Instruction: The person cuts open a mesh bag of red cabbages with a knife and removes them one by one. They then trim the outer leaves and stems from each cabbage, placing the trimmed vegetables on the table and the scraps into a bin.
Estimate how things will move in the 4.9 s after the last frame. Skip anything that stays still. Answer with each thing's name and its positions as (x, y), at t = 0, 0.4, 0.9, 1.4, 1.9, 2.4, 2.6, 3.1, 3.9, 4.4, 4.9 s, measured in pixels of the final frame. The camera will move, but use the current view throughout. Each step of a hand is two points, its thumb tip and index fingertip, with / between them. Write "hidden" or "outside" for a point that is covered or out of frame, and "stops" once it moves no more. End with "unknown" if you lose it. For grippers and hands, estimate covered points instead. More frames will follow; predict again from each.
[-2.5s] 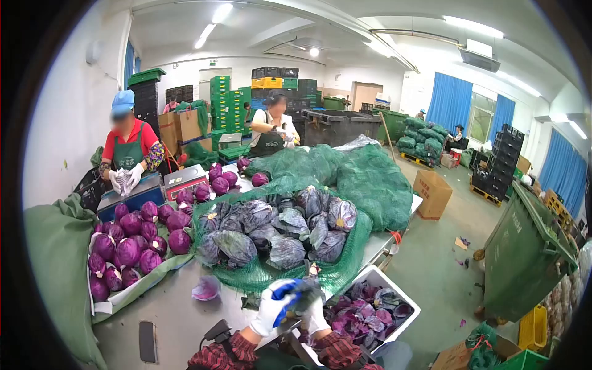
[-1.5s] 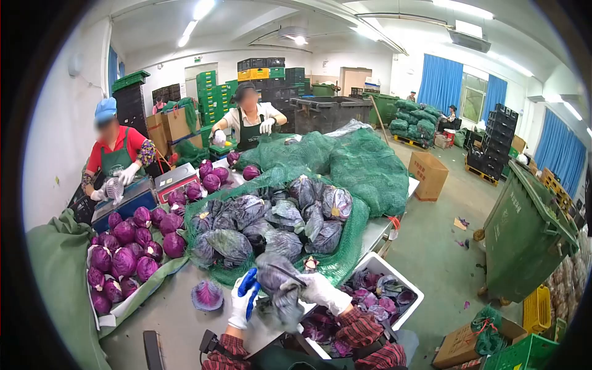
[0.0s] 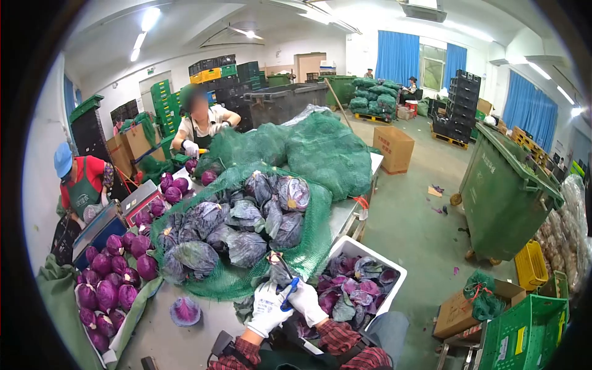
red cabbage: (275, 289) (267, 302) (273, 296) (278, 296) (266, 301) (249, 305) (234, 299) (252, 289) (253, 293) (255, 286) (256, 300)
curved knife: (286, 268) (292, 280) (300, 295) (297, 297) (290, 298) hidden hidden hidden hidden (285, 287) (272, 287)
bunch of dark outer cabbage leaves: hidden hidden hidden hidden (286, 292) (291, 294) (328, 282) (358, 279) (358, 279) hidden hidden
left hand: (292, 309)/(294, 283) (278, 317)/(270, 291) (282, 301)/(267, 275) (290, 305)/(281, 284) (276, 310)/(266, 291) (251, 308)/(241, 286) (230, 300)/(225, 283) (261, 297)/(241, 277) (259, 298)/(238, 281) (259, 285)/(250, 267) (261, 303)/(251, 281)
right hand: (286, 287)/(288, 278) (338, 292)/(345, 292) (305, 309)/(309, 299) (302, 313)/(305, 312) (295, 306)/(299, 307) (315, 305)/(325, 288) (344, 295)/(347, 290) (335, 306)/(345, 293) (319, 297)/(322, 292) (281, 299)/(287, 289) (270, 300)/(272, 289)

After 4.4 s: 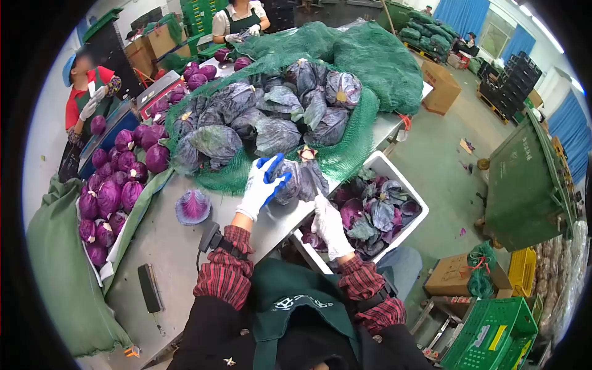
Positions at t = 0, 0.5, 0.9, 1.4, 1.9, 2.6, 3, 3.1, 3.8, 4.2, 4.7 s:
red cabbage: (282, 181) (281, 198) (288, 204) (285, 201) (291, 201) (287, 202) (287, 203) (287, 203) (280, 198) stops
curved knife: (316, 189) (302, 186) (309, 197) (306, 190) hidden hidden hidden hidden hidden (301, 202) (308, 202)
left hand: (287, 181)/(281, 158) (286, 203)/(280, 174) (297, 211)/(285, 185) (292, 209)/(283, 178) (300, 210)/(292, 181) (280, 209)/(275, 186) (283, 215)/(278, 192) (283, 212)/(279, 191) (279, 206)/(272, 182) (282, 196)/(276, 172) (288, 202)/(279, 176)
right hand: (311, 201)/(317, 192) (297, 200)/(301, 188) (314, 199)/(317, 195) (305, 204)/(313, 183) (311, 192)/(311, 190) (327, 191)/(340, 172) (315, 194)/(313, 188) (312, 198)/(316, 183) (359, 194)/(357, 194) (311, 220)/(310, 215) (312, 223)/(314, 210)

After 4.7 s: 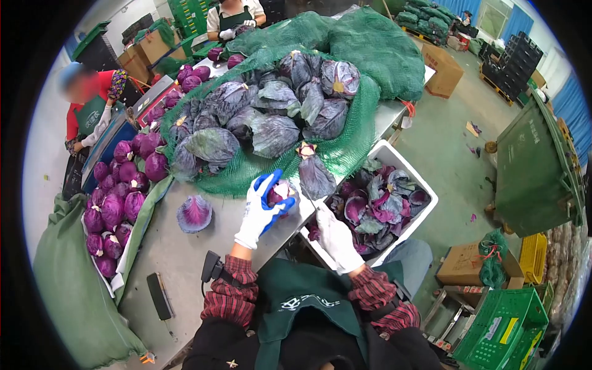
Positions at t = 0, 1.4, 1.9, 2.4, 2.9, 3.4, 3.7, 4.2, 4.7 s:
red cabbage: (280, 197) (290, 196) (293, 199) (291, 194) (289, 210) (261, 210) (254, 211) (258, 206) (262, 208)
curved knife: (310, 201) hidden (317, 179) (334, 174) (316, 196) (329, 183) (302, 181) (309, 184) (319, 180)
left hand: (288, 203)/(277, 177) (290, 210)/(276, 179) (295, 205)/(278, 178) (263, 185)/(290, 177) (272, 199)/(278, 180) (245, 202)/(280, 192) (239, 207)/(273, 196) stops
right hand: (315, 223)/(317, 209) (338, 193)/(340, 196) (313, 195)/(314, 201) (318, 197)/(333, 173) (320, 204)/(320, 202) (311, 209)/(321, 196) (280, 206)/(285, 198) (289, 205)/(293, 210) (302, 199)/(302, 204)

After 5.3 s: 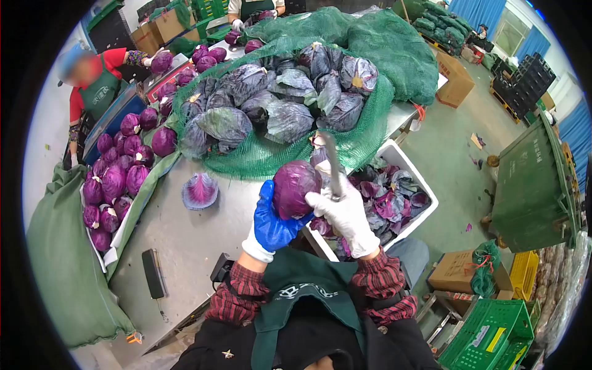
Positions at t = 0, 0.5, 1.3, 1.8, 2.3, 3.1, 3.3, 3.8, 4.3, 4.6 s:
red cabbage: (297, 189) (296, 189) (297, 188) (295, 189) (274, 186) (110, 145) stops
red cabbage: (223, 129) (223, 129) (223, 129) (223, 129) (223, 129) (223, 129) (223, 129) (223, 129) (230, 138) (235, 170)
curved knife: (334, 168) (317, 176) (341, 180) (342, 167) (363, 180) (390, 199) (381, 200) (408, 214) (400, 213) (383, 204)
cupped purple cabbage leaf: (200, 191) (200, 191) (200, 191) (200, 191) (200, 191) (200, 191) (210, 195) (324, 161) (382, 198) hidden
left hand: (269, 187)/(292, 174) (290, 202)/(281, 172) (292, 197)/(288, 170) (301, 195)/(293, 167) (246, 177)/(266, 169) (154, 136)/(158, 130) (210, 195)/(210, 178) (313, 159)/(317, 134) (238, 129)/(233, 113) (244, 163)/(238, 138)
right hand: (310, 194)/(320, 170) (301, 193)/(310, 192) (328, 183)/(340, 173) (334, 177)/(329, 186) (375, 175)/(390, 173) (385, 210)/(386, 217) (373, 212)/(376, 218) (397, 229)/(398, 230) (394, 229)/(393, 230) (376, 215)/(375, 212)

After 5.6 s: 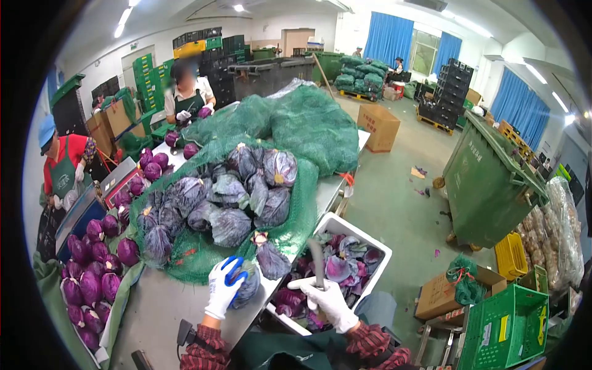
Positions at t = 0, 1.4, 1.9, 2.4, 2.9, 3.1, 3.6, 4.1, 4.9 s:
red cabbage: (240, 282) (250, 281) (253, 285) (254, 283) (254, 282) (245, 285) (257, 265) (267, 263) (249, 269)
curved knife: (318, 265) (279, 287) (273, 284) (275, 283) (275, 279) (261, 273) (281, 258) (278, 264) (274, 274)
bunch of greenish outer cabbage leaves: hidden hidden hidden hidden hidden (259, 269) (267, 248) (275, 244) (337, 260)
left hand: (244, 277)/(240, 261) (266, 293)/(243, 262) (271, 294)/(252, 266) (269, 290)/(253, 265) (269, 293)/(253, 268) (256, 295)/(240, 271) (263, 265)/(255, 252) (280, 276)/(274, 256) (242, 259)/(238, 248)
right hand: (304, 286)/(295, 286) (283, 298)/(286, 286) (278, 294)/(282, 295) (274, 298)/(282, 292) (273, 294)/(278, 291) (269, 286)/(272, 280) (288, 271)/(288, 248) (293, 269)/(301, 248) (287, 295)/(280, 279)

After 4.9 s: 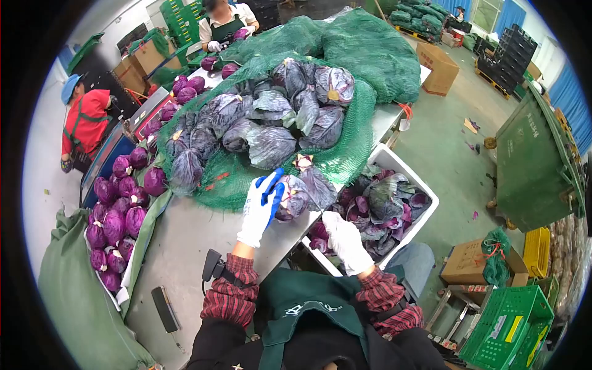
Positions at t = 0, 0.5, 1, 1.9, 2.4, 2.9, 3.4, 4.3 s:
red cabbage: (288, 197) (294, 191) (298, 188) (284, 200) (281, 198) (284, 193) (287, 192) (292, 196)
curved knife: (316, 205) (328, 208) (315, 198) (288, 177) hidden hidden hidden (310, 187)
broad purple cabbage leaf: hidden hidden hidden hidden (318, 195) (316, 191) (323, 189) (356, 209)
left hand: (281, 186)/(278, 172) (291, 174)/(294, 166) (293, 176)/(296, 167) (282, 193)/(280, 176) (263, 190)/(263, 178) (275, 179)/(276, 168) (280, 178)/(281, 168) (289, 194)/(285, 178)
right hand: (328, 232)/(323, 212) (336, 219)/(340, 215) (320, 207)/(316, 193) (294, 198)/(305, 180) (340, 190)/(351, 174) (319, 213)/(324, 195) (331, 210)/(335, 193) (306, 205)/(308, 190)

